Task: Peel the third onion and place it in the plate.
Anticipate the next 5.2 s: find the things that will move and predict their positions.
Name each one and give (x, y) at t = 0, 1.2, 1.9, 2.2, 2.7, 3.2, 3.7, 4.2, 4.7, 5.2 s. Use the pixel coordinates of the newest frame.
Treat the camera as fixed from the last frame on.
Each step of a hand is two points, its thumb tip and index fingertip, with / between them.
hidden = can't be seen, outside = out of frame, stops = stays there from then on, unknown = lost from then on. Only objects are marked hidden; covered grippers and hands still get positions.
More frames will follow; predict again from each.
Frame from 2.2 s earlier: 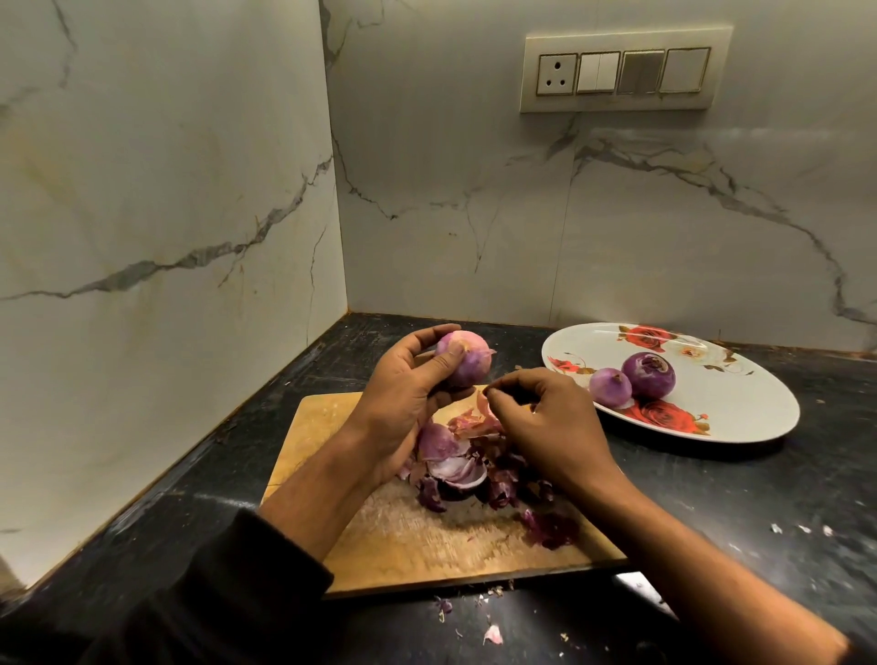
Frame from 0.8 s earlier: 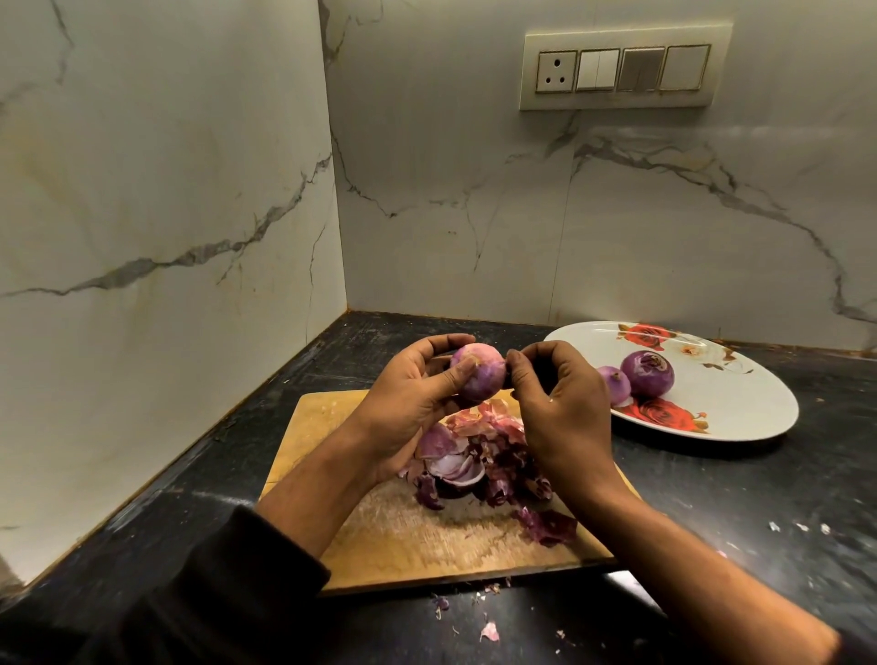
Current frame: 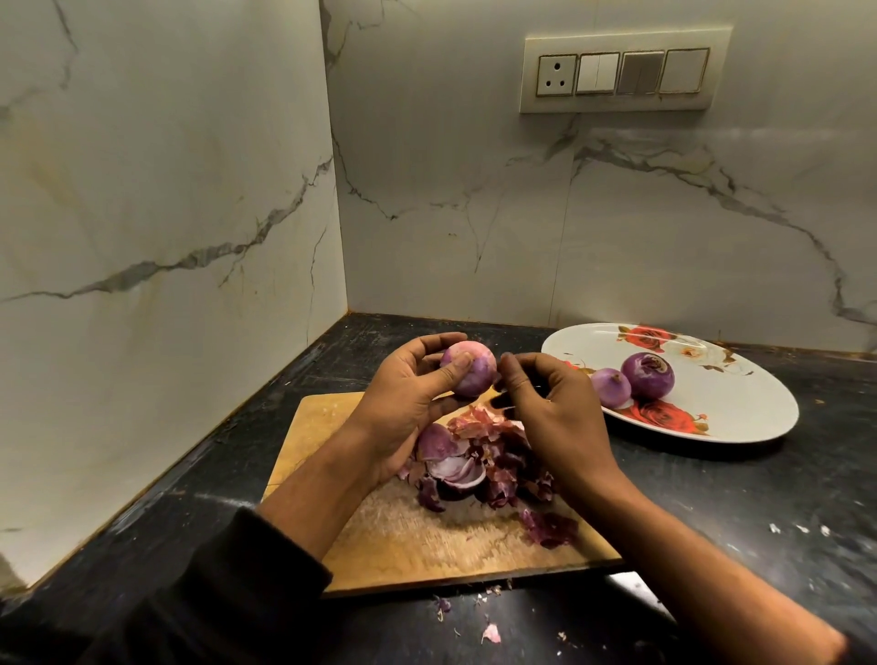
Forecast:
left hand: (467, 363)/(467, 341) (479, 376)/(464, 350) (472, 370)/(458, 348) (480, 376)/(460, 352) (468, 364)/(467, 343) (471, 367)/(478, 344) (481, 377)/(486, 345) (463, 358)/(486, 345) (453, 350)/(478, 349) (455, 353)/(464, 333)
right hand: (503, 363)/(492, 362) (500, 369)/(494, 363) (498, 367)/(492, 363) (497, 369)/(494, 366) (512, 364)/(507, 366) (505, 354)/(496, 360) (515, 358)/(508, 364) (526, 356)/(511, 359) (527, 368)/(513, 359) (496, 372)/(494, 378)

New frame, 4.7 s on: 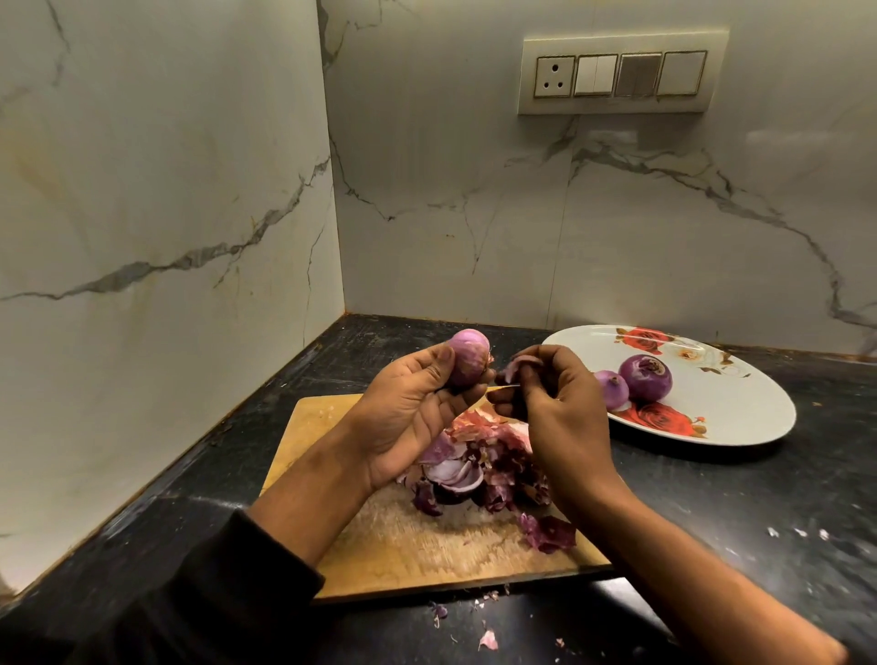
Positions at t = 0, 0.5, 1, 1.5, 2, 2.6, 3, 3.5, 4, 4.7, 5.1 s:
left hand: (450, 352)/(475, 350) (452, 355)/(462, 334) (468, 369)/(468, 340) (469, 370)/(469, 345) (469, 368)/(466, 344) (459, 359)/(469, 335) (461, 355)/(473, 342) (462, 353)/(470, 343) (462, 356)/(472, 337) (447, 354)/(448, 322) (463, 369)/(469, 337)
right hand: (524, 370)/(511, 361) (494, 374)/(491, 380) (494, 369)/(490, 354) (499, 364)/(496, 352) (503, 366)/(502, 363) (517, 355)/(521, 350) (479, 373)/(487, 348) (489, 384)/(491, 369) (489, 383)/(487, 371) (466, 412)/(459, 404) (492, 370)/(495, 344)

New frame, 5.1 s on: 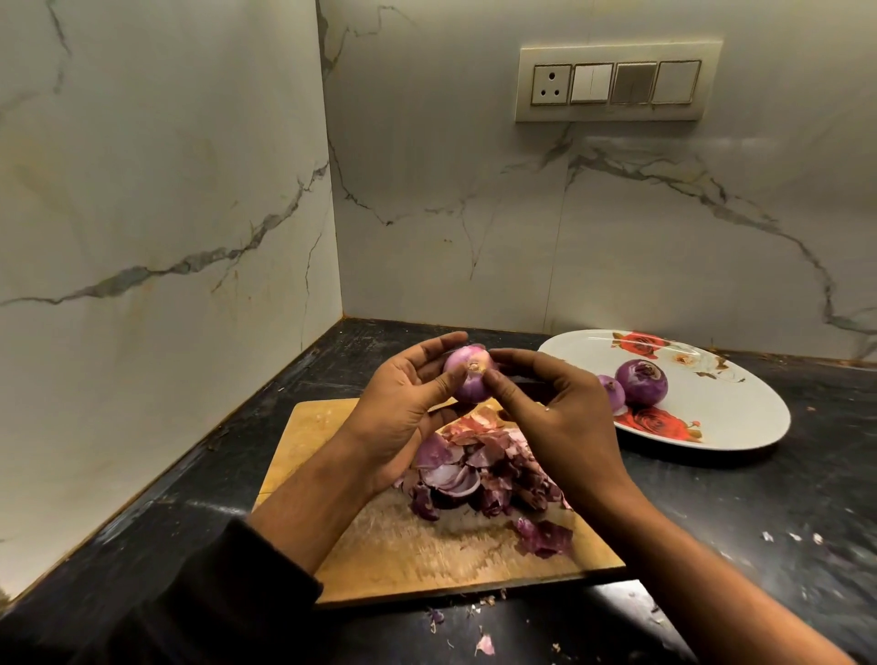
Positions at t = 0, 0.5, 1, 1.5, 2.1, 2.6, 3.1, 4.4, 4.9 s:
left hand: (461, 374)/(467, 342) (466, 374)/(470, 348) (466, 370)/(472, 347) (471, 378)/(476, 354) (470, 375)/(481, 356) (465, 367)/(477, 350) (468, 375)/(474, 346) (452, 362)/(470, 339) (464, 370)/(475, 345)
right hand: (490, 374)/(493, 349) (501, 375)/(498, 369) (497, 373)/(496, 359) (500, 378)/(502, 374) (508, 370)/(503, 368) (519, 359)/(511, 357) (521, 369)/(515, 366) (500, 372)/(496, 375) (497, 372)/(503, 384)

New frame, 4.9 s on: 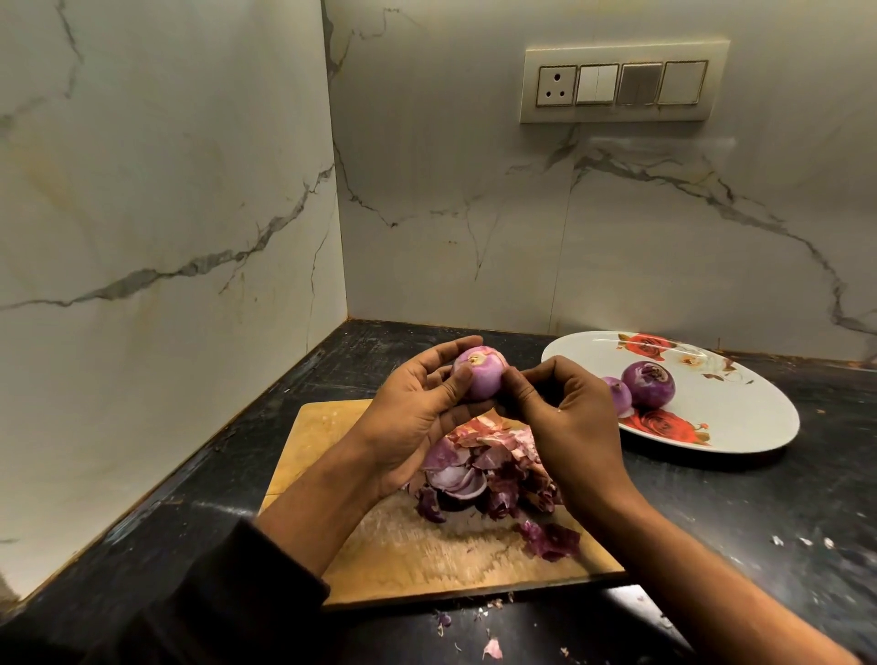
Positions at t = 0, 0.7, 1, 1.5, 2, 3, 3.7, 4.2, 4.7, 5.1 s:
small red onion: (480, 373) (482, 374) (484, 376) (482, 373) (482, 376) (487, 386) (493, 385) (486, 379) (483, 378) (476, 376)
left hand: (470, 372)/(480, 347) (472, 377)/(483, 347) (474, 380)/(484, 350) (474, 380)/(482, 347) (487, 399)/(483, 351) (496, 411)/(490, 357) (498, 417)/(492, 359) (473, 376)/(488, 351) (472, 367)/(485, 362) (472, 358)/(493, 347)
right hand: (502, 374)/(509, 386) (513, 366)/(523, 387) (511, 366)/(522, 388) (514, 364)/(521, 374) (507, 370)/(500, 361) (515, 370)/(507, 366) (522, 362)/(514, 369) (520, 373)/(501, 361) (505, 390)/(507, 403) (500, 371)/(499, 411)

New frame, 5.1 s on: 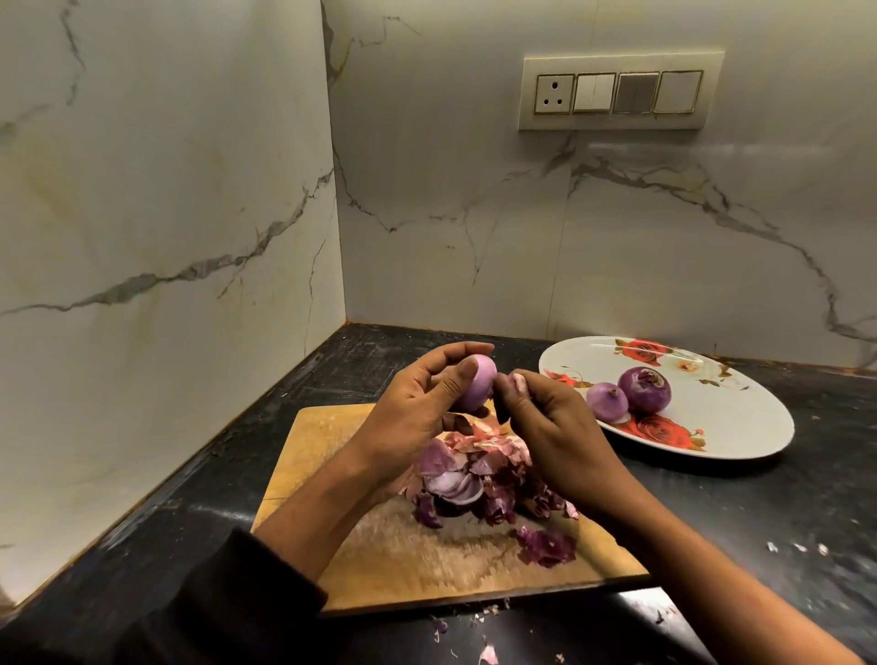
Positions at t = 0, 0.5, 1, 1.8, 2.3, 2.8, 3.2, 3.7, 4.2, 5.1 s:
small red onion: (473, 381) (479, 380) (441, 359) (474, 385) (468, 370) (455, 367) (453, 367) (462, 363) (490, 367) (509, 376)
left hand: (469, 364)/(490, 353) (469, 367)/(482, 350) (413, 339)/(450, 343) (465, 356)/(483, 362) (444, 347)/(478, 346) (462, 380)/(459, 341) (470, 404)/(460, 339) (471, 393)/(457, 336) (477, 394)/(483, 356) (485, 385)/(487, 363)
right hand: (497, 376)/(495, 417) (503, 371)/(509, 400) (490, 406)/(478, 412) (494, 378)/(501, 407) (509, 364)/(506, 397) (470, 419)/(495, 434) (474, 417)/(486, 429) (498, 393)/(496, 394) (501, 384)/(497, 345) (516, 355)/(487, 371)

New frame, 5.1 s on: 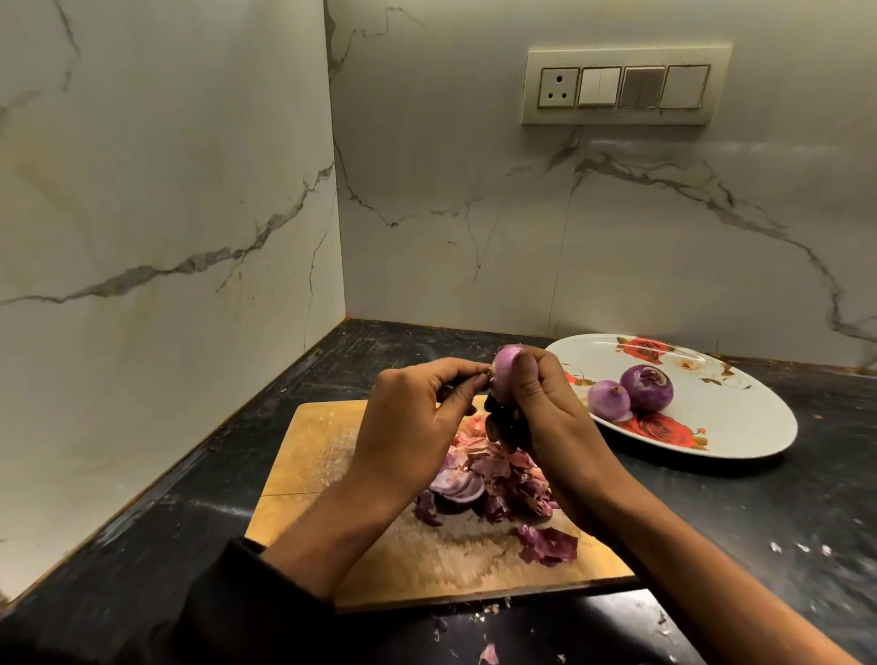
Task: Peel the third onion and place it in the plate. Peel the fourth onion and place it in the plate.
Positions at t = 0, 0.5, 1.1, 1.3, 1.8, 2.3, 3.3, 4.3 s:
small red onion: (513, 373) (510, 368) (507, 375) (503, 374) (504, 373) (499, 391) (669, 393) (635, 412)
left hand: (488, 382)/(490, 360) (455, 352)/(460, 383) (487, 375)/(476, 412) (473, 371)/(466, 411) (484, 385)/(485, 357) (506, 403)/(494, 358) (668, 411)/(654, 376) (583, 413)/(573, 384)
right hand: (520, 352)/(490, 368) (523, 348)/(490, 363) (505, 365)/(487, 360) (502, 365)/(487, 351) (496, 375)/(490, 337) (480, 417)/(498, 359) (669, 420)/(676, 372) (594, 426)/(589, 381)

